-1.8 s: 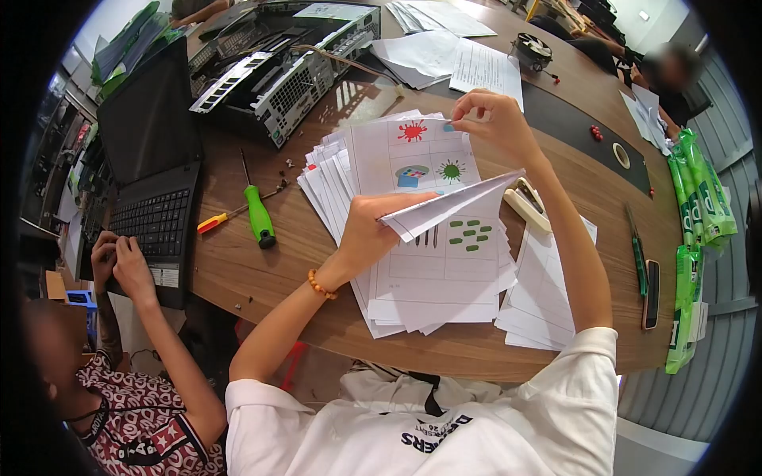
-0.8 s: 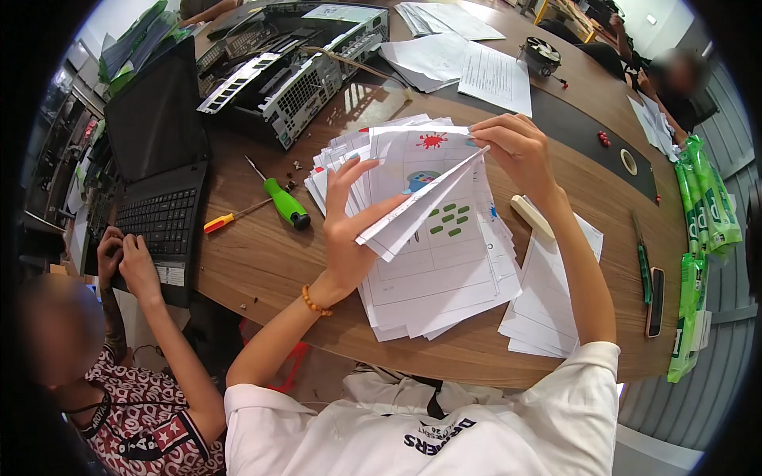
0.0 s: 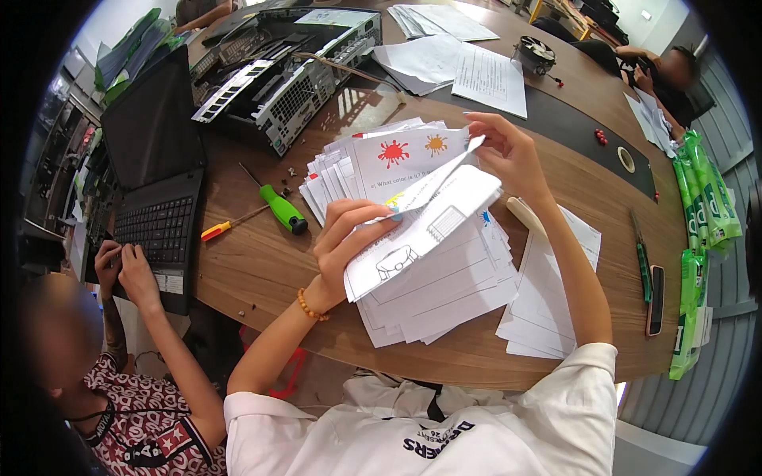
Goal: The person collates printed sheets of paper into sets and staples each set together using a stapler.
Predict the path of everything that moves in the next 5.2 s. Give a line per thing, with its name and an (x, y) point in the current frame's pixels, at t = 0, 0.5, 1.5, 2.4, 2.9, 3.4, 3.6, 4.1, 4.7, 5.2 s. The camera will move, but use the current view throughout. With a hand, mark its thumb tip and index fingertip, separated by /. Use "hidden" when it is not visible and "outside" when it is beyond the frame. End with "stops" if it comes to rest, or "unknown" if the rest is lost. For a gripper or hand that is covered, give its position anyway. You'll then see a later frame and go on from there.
cream stapler: (525, 217) (525, 217) hidden (524, 203) (563, 246) (540, 253) (541, 251) (529, 273) (544, 308) (637, 337)
paper set with blue bags, pens and green marks: (423, 226) (424, 218) (489, 194) (419, 214) (430, 255) (438, 277) (442, 283) (435, 284) (438, 290) (467, 206)
left hand: (398, 244)/(391, 218) (396, 238)/(389, 224) (414, 184)/(425, 154) (391, 170)/(404, 157) (404, 201)/(414, 188) (414, 217)/(432, 209) (421, 222)/(438, 218) (416, 225)/(430, 219) (415, 231)/(429, 223) (474, 188)/(492, 224)
right hand: (473, 150)/(468, 117) (485, 143)/(474, 135) (561, 143)/(550, 110) (515, 217)/(535, 197) (564, 269)/(565, 234) (543, 284)/(546, 260) (538, 279)/(542, 263) (523, 302)/(528, 289) (548, 336)/(550, 314) (664, 342)/(631, 335)

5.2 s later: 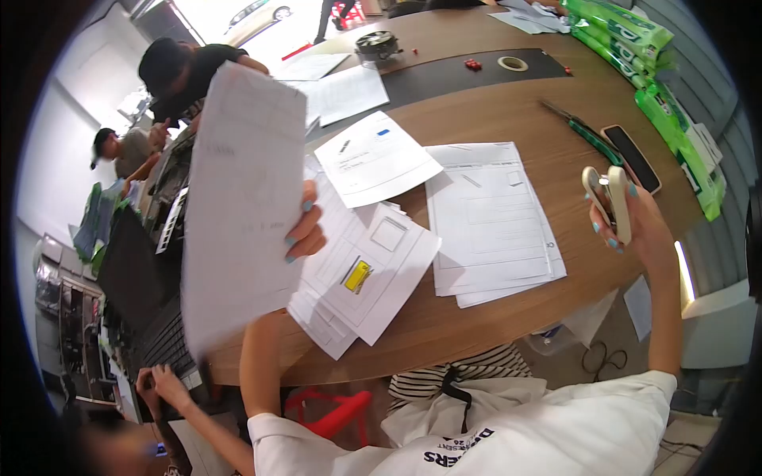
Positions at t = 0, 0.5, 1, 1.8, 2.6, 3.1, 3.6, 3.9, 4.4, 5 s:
cream stapler: (610, 202) (619, 216) (538, 245) (510, 267) (498, 216) hidden hidden hidden hidden (511, 216)
paper set with blue bags, pens and green marks: (244, 208) (472, 188) stops
paper set with black pen and blue eraser: (376, 158) (376, 158) (376, 158) (383, 150) (252, 119) (349, 263) (348, 267) (353, 264) (334, 258) (335, 252)
left hand: (271, 192)/(306, 206) (426, 164)/(427, 162) (374, 131)/(355, 137) (362, 150)/(333, 138) (170, 108)/(192, 97) (293, 242)/(277, 229) (300, 253)/(288, 243) (298, 253)/(286, 246) (284, 244)/(277, 238) (283, 239)/(279, 226)
right hand: (629, 178)/(591, 204) (640, 195)/(601, 210) (541, 257)/(540, 223) (510, 285)/(520, 245) (497, 217)/(505, 182) (338, 217)/(318, 195) (310, 164)/(303, 160) (307, 180)/(306, 171) (309, 191)/(303, 195) (302, 177)/(303, 171)

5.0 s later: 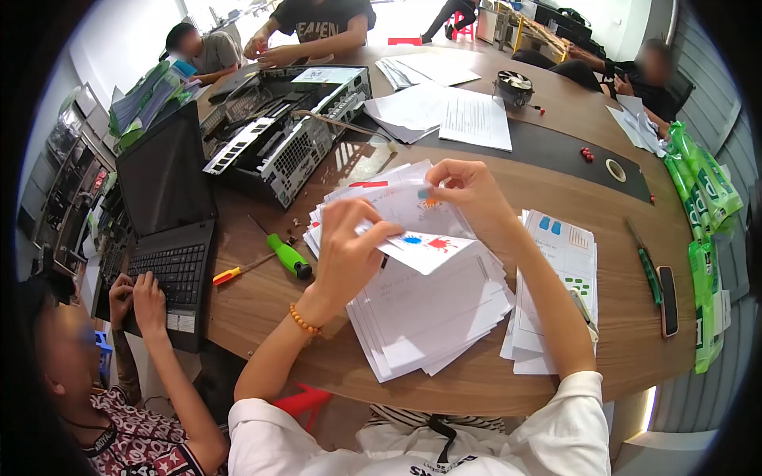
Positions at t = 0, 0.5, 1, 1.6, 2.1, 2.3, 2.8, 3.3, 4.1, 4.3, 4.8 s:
paper set with black pen and blue eraser: (429, 280) (424, 282) (426, 276) (423, 270) (426, 193) (414, 194) (411, 202) (403, 228) (434, 256) (434, 259) (434, 264)
left hand: (387, 244)/(395, 231) (391, 253)/(394, 251) (378, 227)/(378, 190) (391, 229)/(386, 180) (366, 212)/(349, 176) (379, 216)/(343, 168) (359, 208)/(329, 170) (346, 197)/(334, 160) (373, 214)/(378, 193) (371, 214)/(373, 193) (368, 211)/(369, 188)
right hand: (430, 189)/(432, 183) (431, 198)/(440, 184) (437, 188)/(439, 179) (434, 211)/(428, 182) (479, 191)/(488, 152) (458, 194)/(463, 163) (465, 189)/(472, 155) (462, 176)/(450, 161) (475, 176)/(470, 156) (478, 178)/(471, 157) (490, 164)/(465, 152)

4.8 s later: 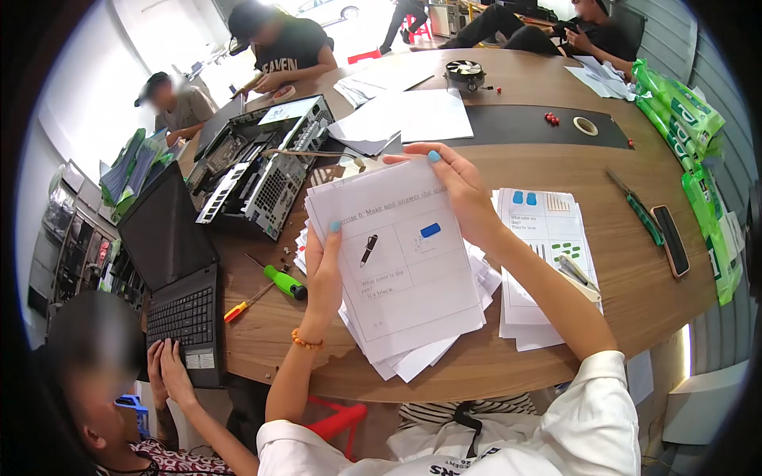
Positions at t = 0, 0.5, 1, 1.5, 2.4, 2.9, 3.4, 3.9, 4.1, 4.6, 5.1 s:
cream stapler: (577, 277) (577, 277) (581, 229) (508, 249) (504, 263) (502, 260) (647, 171) (580, 306) (583, 296) (574, 269) (574, 269)
paper set with black pen and blue eraser: (399, 258) (402, 279) (406, 291) (416, 313) (415, 311) (420, 309) (503, 263) (539, 246) stops
paper set with orange book and green ruler: (397, 298) (397, 298) (397, 298) (397, 298) (397, 298) (397, 298) (397, 298) (397, 298) (451, 379) (410, 297) (418, 297)
left hand: (334, 225)/(334, 204) (357, 239)/(352, 209) (362, 254)/(355, 221) (378, 269)/(386, 245) (377, 270)/(390, 250) (376, 270)/(386, 249) (454, 191)/(450, 185) (442, 289)/(429, 237) (398, 362)/(371, 320) (348, 262)/(338, 254) (374, 261)/(359, 229)
right hand: (430, 154)/(405, 150) (490, 202)/(483, 195) (580, 255)/(583, 234) (517, 266)/(520, 232) (507, 278)/(515, 252) (498, 271)/(516, 249) (653, 156)/(631, 160) (581, 316)/(572, 283) (581, 313)/(574, 281) (486, 226)/(492, 221) (408, 249)/(417, 212)

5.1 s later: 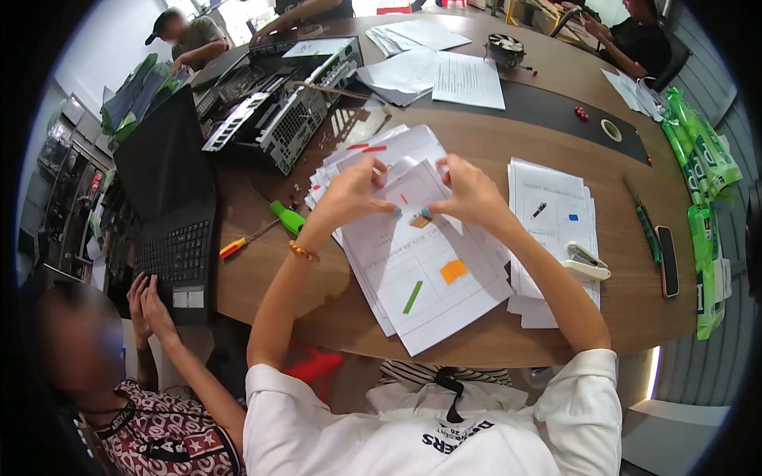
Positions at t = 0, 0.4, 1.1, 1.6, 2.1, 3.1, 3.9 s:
paper set with orange book and green ruler: (429, 256) (426, 243) (419, 236) (420, 233) (415, 220) (422, 224) (429, 246)
left hand: (393, 211)/(381, 177) (394, 195)/(390, 181) (385, 180)/(387, 181) (384, 178)/(384, 180) (377, 166)/(385, 163) (378, 167)/(385, 139) (392, 176)/(394, 162)
right hand: (429, 206)/(443, 170) (437, 149)/(438, 139) (429, 133)/(422, 117) (426, 122)/(425, 115) (427, 137)/(406, 106) (416, 138)/(408, 127) (438, 168)/(431, 161)

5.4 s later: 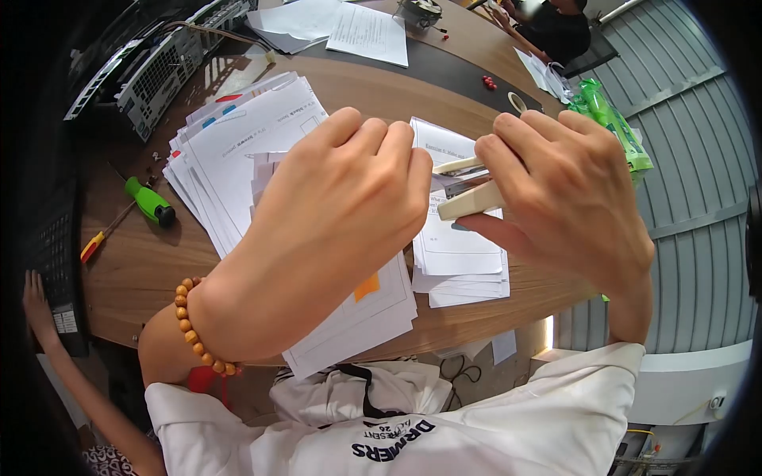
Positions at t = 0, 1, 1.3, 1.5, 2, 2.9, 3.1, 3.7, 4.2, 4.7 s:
cream stapler: (472, 188) (447, 208) (458, 231) (465, 223) (519, 221) (590, 220) (611, 234) (557, 250) (467, 339) (533, 307)
paper set with orange book and green ruler: (339, 274) (350, 285) (367, 297) (374, 296) (384, 287) (453, 274) (494, 253) (550, 223) (501, 176) (492, 216)
left hand: (361, 202)/(373, 180) (389, 231)/(402, 212) (403, 229)/(424, 215) (441, 234)/(449, 209) (456, 214)/(451, 201) (460, 180)/(451, 170) (495, 158)/(480, 154) (423, 41)/(419, 40) (469, 140)/(466, 130) (398, 76)/(393, 54)
right hand: (491, 211)/(505, 164) (462, 244)/(484, 217) (467, 250)/(495, 217) (494, 212)/(512, 213) (493, 195)/(509, 193) (581, 245)/(606, 215) (600, 257)/(619, 231) (558, 272)/(545, 239) (482, 356)/(481, 323) (519, 336)/(542, 299)

